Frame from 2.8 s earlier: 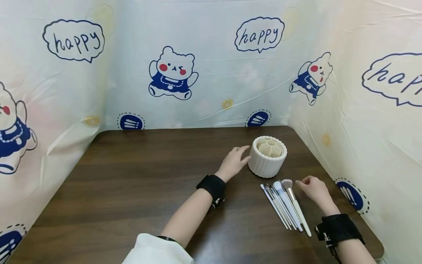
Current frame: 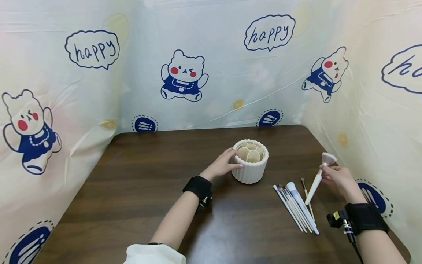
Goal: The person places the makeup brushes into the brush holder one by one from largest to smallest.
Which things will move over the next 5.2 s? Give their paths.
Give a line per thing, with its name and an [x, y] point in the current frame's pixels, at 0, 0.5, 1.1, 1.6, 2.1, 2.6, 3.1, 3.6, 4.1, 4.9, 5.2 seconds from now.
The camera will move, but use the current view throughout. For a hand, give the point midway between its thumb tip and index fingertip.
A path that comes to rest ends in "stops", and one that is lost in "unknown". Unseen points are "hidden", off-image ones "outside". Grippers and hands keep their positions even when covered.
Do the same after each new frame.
white ribbed brush holder: [250, 162] [238, 163] [232, 165] [228, 166] [224, 167] [221, 169] [217, 171] [211, 173] [207, 176] stops
large fluffy cream-handled brush: [318, 178] [316, 160] [309, 145] [302, 137] [291, 128] [273, 121] [246, 123] [221, 135] [213, 148] [209, 156] [207, 157]
left hand: [235, 163] [223, 165] [217, 167] [212, 168] [208, 170] [205, 171] [200, 173] [193, 176] [189, 178] stops
right hand: [317, 170] [313, 152] [306, 139] [298, 130] [288, 121] [269, 114] [242, 118] [216, 130] [206, 142] [202, 156] [202, 158]

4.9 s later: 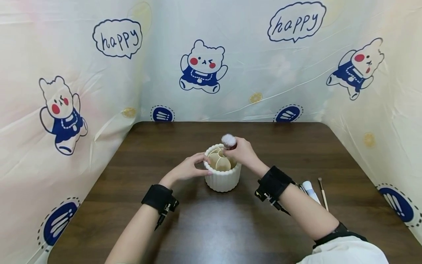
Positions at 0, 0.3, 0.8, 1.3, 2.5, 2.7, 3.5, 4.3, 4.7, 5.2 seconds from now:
medium lavender makeup brush: [312, 194] [312, 194] [312, 194] [312, 194] [312, 194] [312, 194] [321, 204] [319, 202] [318, 198] [313, 183]
right hand: [219, 149] [218, 151] [218, 151] [222, 152] [300, 165] [304, 175] [308, 192] [304, 194] [304, 190] [303, 172]

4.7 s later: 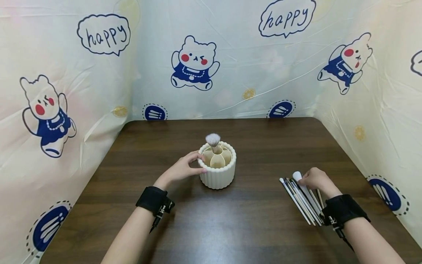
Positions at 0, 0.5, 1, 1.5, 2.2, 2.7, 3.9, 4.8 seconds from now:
medium lavender makeup brush: [309, 195] [306, 180] [296, 146] [272, 124] [238, 126] [229, 136] [229, 145] [226, 142]
right hand: [296, 185] [295, 168] [292, 132] [272, 110] [239, 116] [227, 132] [223, 146] [224, 146]

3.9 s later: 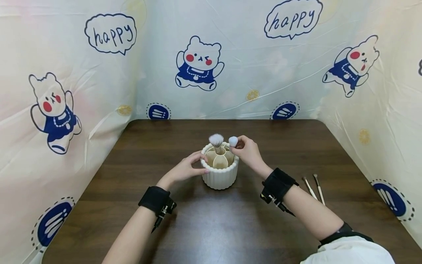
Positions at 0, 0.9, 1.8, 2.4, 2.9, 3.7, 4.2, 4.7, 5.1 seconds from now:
small brown brush with beige handle: hidden hidden hidden hidden hidden [301, 201] [300, 201] [301, 194] [304, 178]
right hand: [226, 147] [227, 147] [277, 144] [295, 160] [288, 182] [284, 189] [283, 189] [286, 182] [296, 163]

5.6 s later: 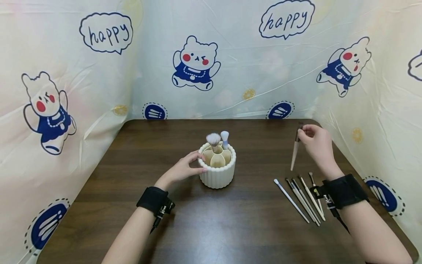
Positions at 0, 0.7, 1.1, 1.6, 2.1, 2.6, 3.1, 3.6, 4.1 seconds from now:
small brown brush with beige handle: [296, 147] [261, 133] [243, 140] [238, 150] [234, 153] [236, 153] [233, 150] stops
left hand: [199, 167] [200, 167] [200, 167] [200, 167] [200, 167] [201, 166] [198, 157] [192, 142] [199, 144]
right hand: [295, 130] [263, 123] [241, 132] [232, 147] [228, 153] [230, 153] [236, 160] [229, 173] [225, 174]

